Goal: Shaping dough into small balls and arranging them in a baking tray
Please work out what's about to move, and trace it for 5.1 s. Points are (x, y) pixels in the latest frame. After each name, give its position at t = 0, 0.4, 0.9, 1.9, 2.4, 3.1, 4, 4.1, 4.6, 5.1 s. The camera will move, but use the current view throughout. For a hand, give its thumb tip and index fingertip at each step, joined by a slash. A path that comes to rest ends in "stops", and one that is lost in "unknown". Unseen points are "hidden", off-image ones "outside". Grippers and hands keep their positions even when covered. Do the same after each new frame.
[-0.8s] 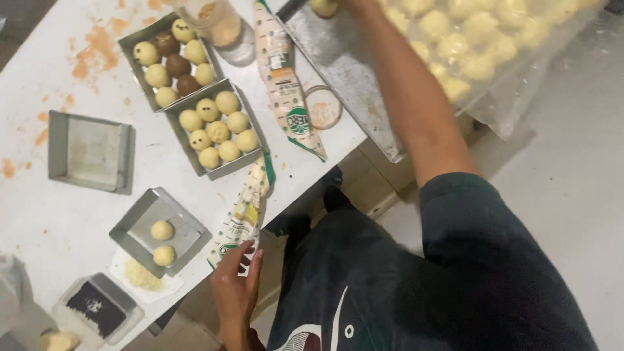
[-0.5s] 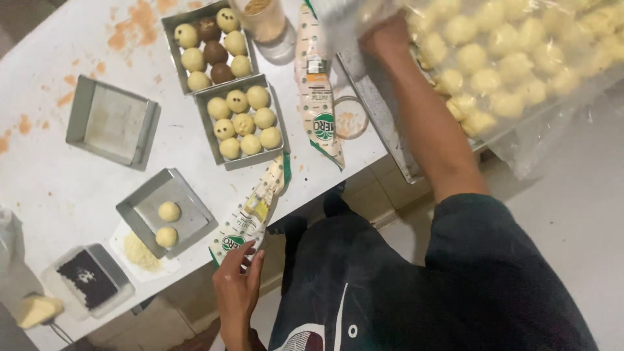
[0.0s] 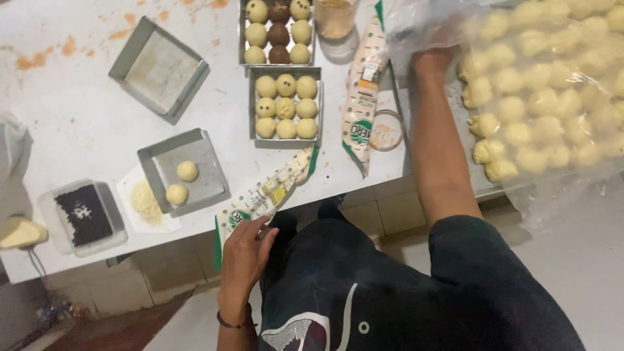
pale yellow dough ball: (377, 124) (346, 183) (277, 222) (188, 269) (228, 259) (305, 209) (349, 181) (345, 181) (333, 182) (330, 183)
green and white piping bag with yellow label: (265, 195) (265, 195) (265, 195) (265, 195) (265, 195) (265, 195) (268, 199) (273, 202) (282, 219) (280, 221)
left hand: (275, 232)/(271, 217) (303, 224)/(284, 196) (265, 236)/(251, 202) (170, 280)/(178, 249) (229, 265)/(229, 256) (302, 223)/(298, 190) (299, 179)/(293, 166) (301, 186)/(300, 170) (317, 214)/(310, 196) (312, 212)/(305, 199)
right hand: (423, 33)/(453, 14) (333, 201)/(353, 157) (291, 225)/(295, 203) (200, 262)/(209, 242) (253, 245)/(236, 238) (313, 204)/(314, 188) (350, 180)/(351, 168) (354, 177)/(349, 167) (352, 184)/(338, 171) (347, 185)/(335, 171)

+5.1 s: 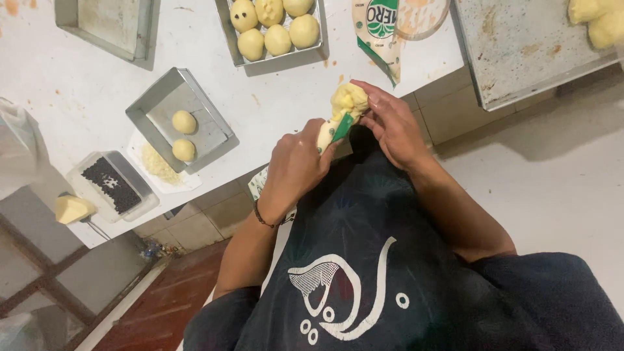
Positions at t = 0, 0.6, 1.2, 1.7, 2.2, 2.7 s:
pale yellow dough ball: (349, 100) (359, 95) (354, 116) (300, 138) (243, 163) (224, 175)
green and white piping bag with yellow label: (300, 159) (294, 150) (265, 124) stops
left hand: (333, 143)/(322, 128) (330, 132)/(315, 112) (335, 109)/(347, 96) (278, 145)/(283, 136) (224, 169)/(228, 165) (205, 180)/(213, 175)
right hand: (373, 99)/(355, 83) (388, 86)/(365, 74) (375, 97)/(350, 88) (315, 125)/(313, 94) (255, 158)/(253, 122) (232, 169)/(233, 138)

